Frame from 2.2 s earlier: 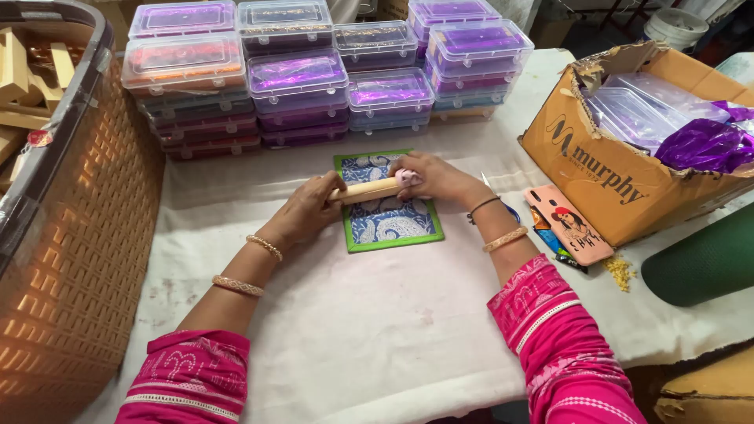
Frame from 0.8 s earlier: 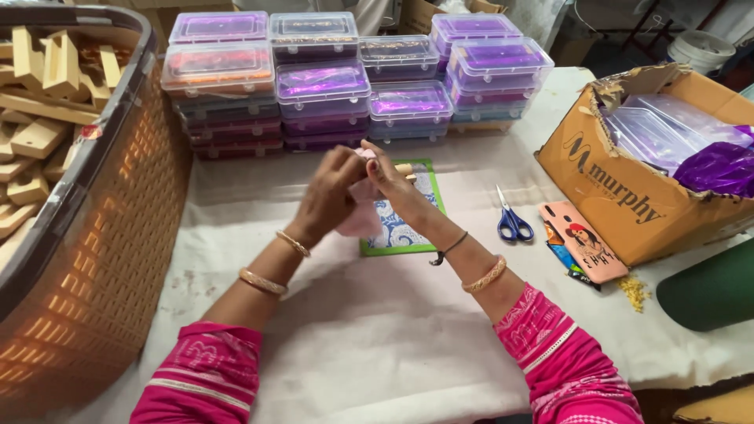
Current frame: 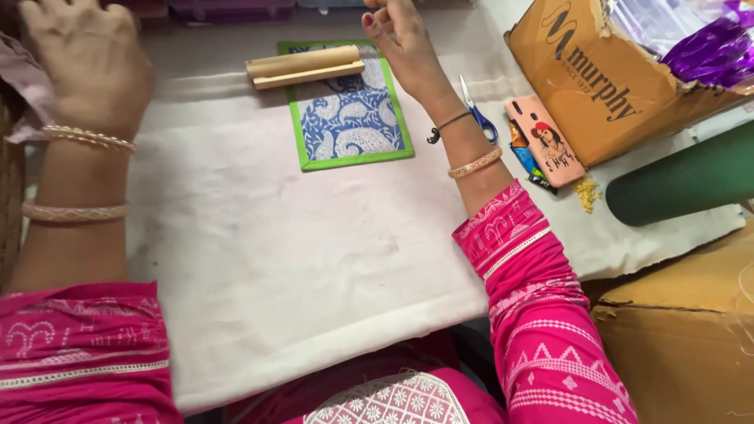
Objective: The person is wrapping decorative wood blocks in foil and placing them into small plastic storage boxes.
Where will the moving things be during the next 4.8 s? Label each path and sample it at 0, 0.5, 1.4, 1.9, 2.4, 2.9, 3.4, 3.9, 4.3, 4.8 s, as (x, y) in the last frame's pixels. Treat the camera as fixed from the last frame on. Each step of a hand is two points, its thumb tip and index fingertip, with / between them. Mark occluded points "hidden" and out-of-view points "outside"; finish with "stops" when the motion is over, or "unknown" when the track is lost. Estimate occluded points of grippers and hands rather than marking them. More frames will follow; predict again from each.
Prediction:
pink cloth: (24, 88) (44, 87) stops
grooved wooden block: (305, 66) (305, 66) (305, 66) (305, 66) (305, 66) (317, 53) (323, 46) (328, 41) outside (303, 47)
purple and silver foil sheet: (713, 53) (713, 53) (696, 52) outside outside (349, 70) (284, 66) (302, 116) (329, 108) (331, 134)
left hand: (116, 55)/(101, 44) (362, 157)/(362, 155) (374, 179)/(379, 169) (374, 177)/(379, 167) (370, 110)/(366, 79) (324, 46)/outside (234, 5)/outside (278, 74)/(293, 62) (302, 97)/(285, 52) (303, 102)/(283, 50)
right hand: (364, 20)/(368, 3) outside (720, 16)/(722, 8) outside outside outside (309, 50)/(303, 25) (340, 62)/(350, 52) outside (312, 60)/(319, 67)

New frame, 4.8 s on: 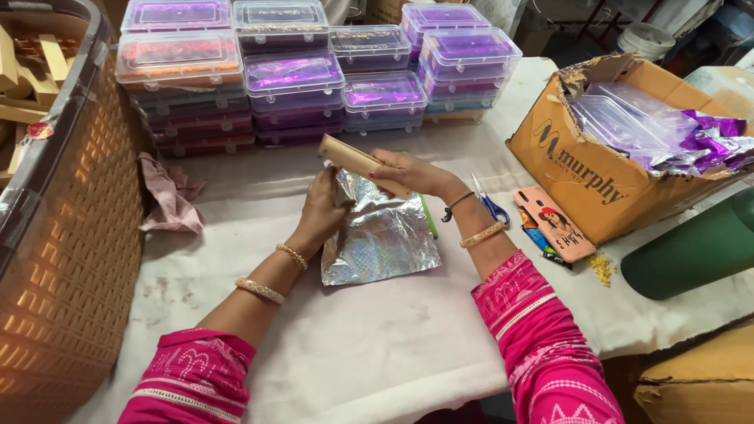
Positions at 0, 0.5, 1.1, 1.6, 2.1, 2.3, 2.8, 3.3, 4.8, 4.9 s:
grooved wooden block: (363, 165) (364, 189) (372, 201) (373, 203) (377, 202) (376, 202) (377, 203) (377, 202) (376, 213) (377, 214)
left hand: (356, 203)/(342, 164) (324, 187)/(324, 160) (352, 211)/(349, 193) (351, 213)/(349, 195) (352, 213)/(351, 194) (352, 213)/(350, 196) (350, 211)/(349, 192) (349, 212)/(348, 191) (333, 196)/(328, 194) (332, 202)/(328, 198)
right hand: (368, 173)/(371, 176) (377, 208)/(375, 183) (383, 213)/(377, 189) (395, 211)/(391, 186) (391, 169)/(399, 152) (389, 176)/(391, 149) (382, 174)/(385, 159) (394, 174)/(384, 166) (394, 208)/(386, 197) (395, 208)/(388, 198)

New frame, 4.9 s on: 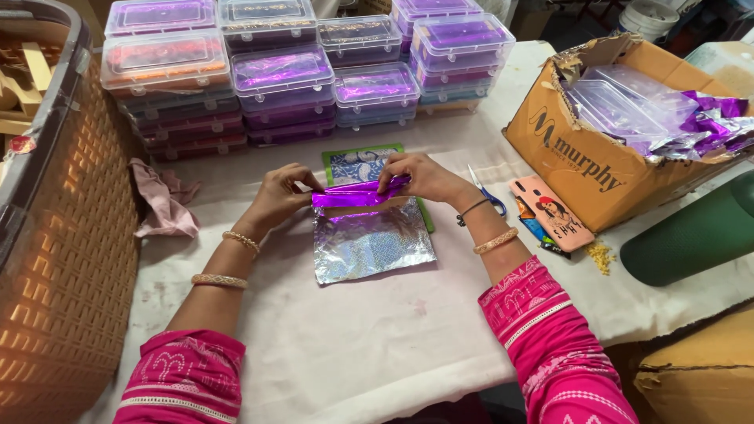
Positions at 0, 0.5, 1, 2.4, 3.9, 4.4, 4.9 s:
left hand: (324, 197)/(320, 192) (354, 203)/(351, 177) (353, 204)/(351, 175) (331, 205)/(352, 173) (333, 217)/(343, 193) (329, 211)/(343, 189) (324, 211)/(339, 194)
right hand: (387, 200)/(379, 191) (388, 199)/(381, 191) (417, 193)/(414, 189) (391, 201)/(381, 176) stops

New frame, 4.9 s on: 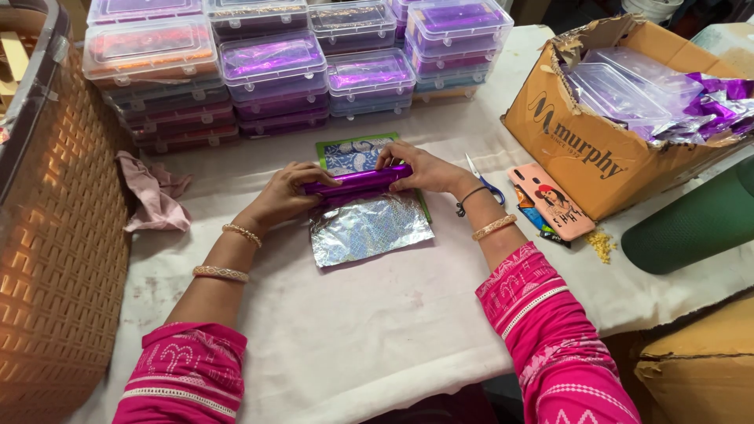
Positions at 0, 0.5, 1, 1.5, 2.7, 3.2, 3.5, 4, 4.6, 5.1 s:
purple and silver foil sheet: (369, 211) (369, 212) (369, 214) (368, 214) (367, 200) (366, 205) (366, 206) (365, 207) (362, 206) (363, 194)
left hand: (321, 203)/(336, 186) (327, 208)/(341, 194) (330, 208)/(339, 202) (328, 210)/(335, 189) (328, 195)/(335, 186) stops

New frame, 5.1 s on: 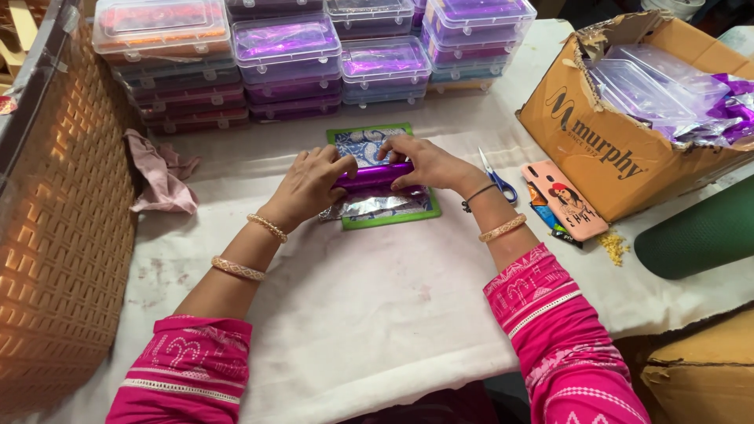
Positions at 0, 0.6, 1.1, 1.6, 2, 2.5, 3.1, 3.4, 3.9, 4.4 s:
purple and silver foil sheet: (375, 187) (375, 188) (376, 193) (379, 199) (381, 200) (380, 203) (384, 160) (387, 136) stops
left hand: (346, 193)/(350, 175) (347, 196)/(356, 172) (353, 196)/(361, 178) (351, 202)/(362, 189) (354, 200)/(362, 195) (349, 219)/(353, 198) (347, 179)/(342, 154) (349, 148)/(344, 126) (352, 153)/(348, 124) (350, 161)/(345, 118)
right hand: (393, 192)/(381, 159) (391, 192)/(379, 168) (396, 196)/(384, 172) (394, 201)/(390, 179) (397, 206)/(387, 185) (399, 213)/(391, 190) (409, 170)/(407, 139) (406, 146)/(411, 121) (411, 143)/(416, 112) (412, 136)/(426, 109)

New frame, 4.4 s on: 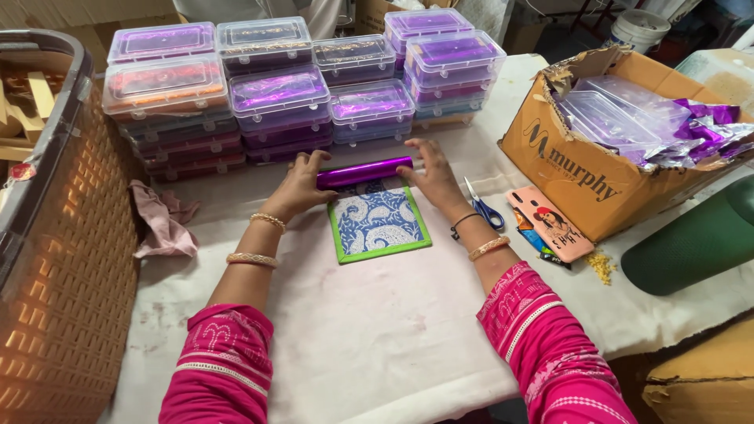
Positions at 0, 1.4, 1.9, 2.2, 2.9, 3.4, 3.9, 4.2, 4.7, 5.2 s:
pink cloth: (165, 225) (146, 210) (328, 257) (327, 250) (320, 240) (313, 241) (330, 246) (330, 248) (333, 247) (385, 201)
left hand: (337, 199)/(330, 158) (178, 237)/(168, 222) (329, 247)/(323, 236) (343, 208)/(352, 196) (371, 209)/(374, 198) (278, 207)/(276, 187) outside outside outside outside
right hand: (395, 170)/(405, 144) (349, 225)/(368, 225) (329, 256)/(320, 249) (340, 254)/(316, 245) (341, 241)/(314, 230) (333, 238)/(303, 223) (339, 243)/(322, 236) (342, 245)/(320, 240) (348, 243)/(324, 236) (365, 179)/(351, 195)

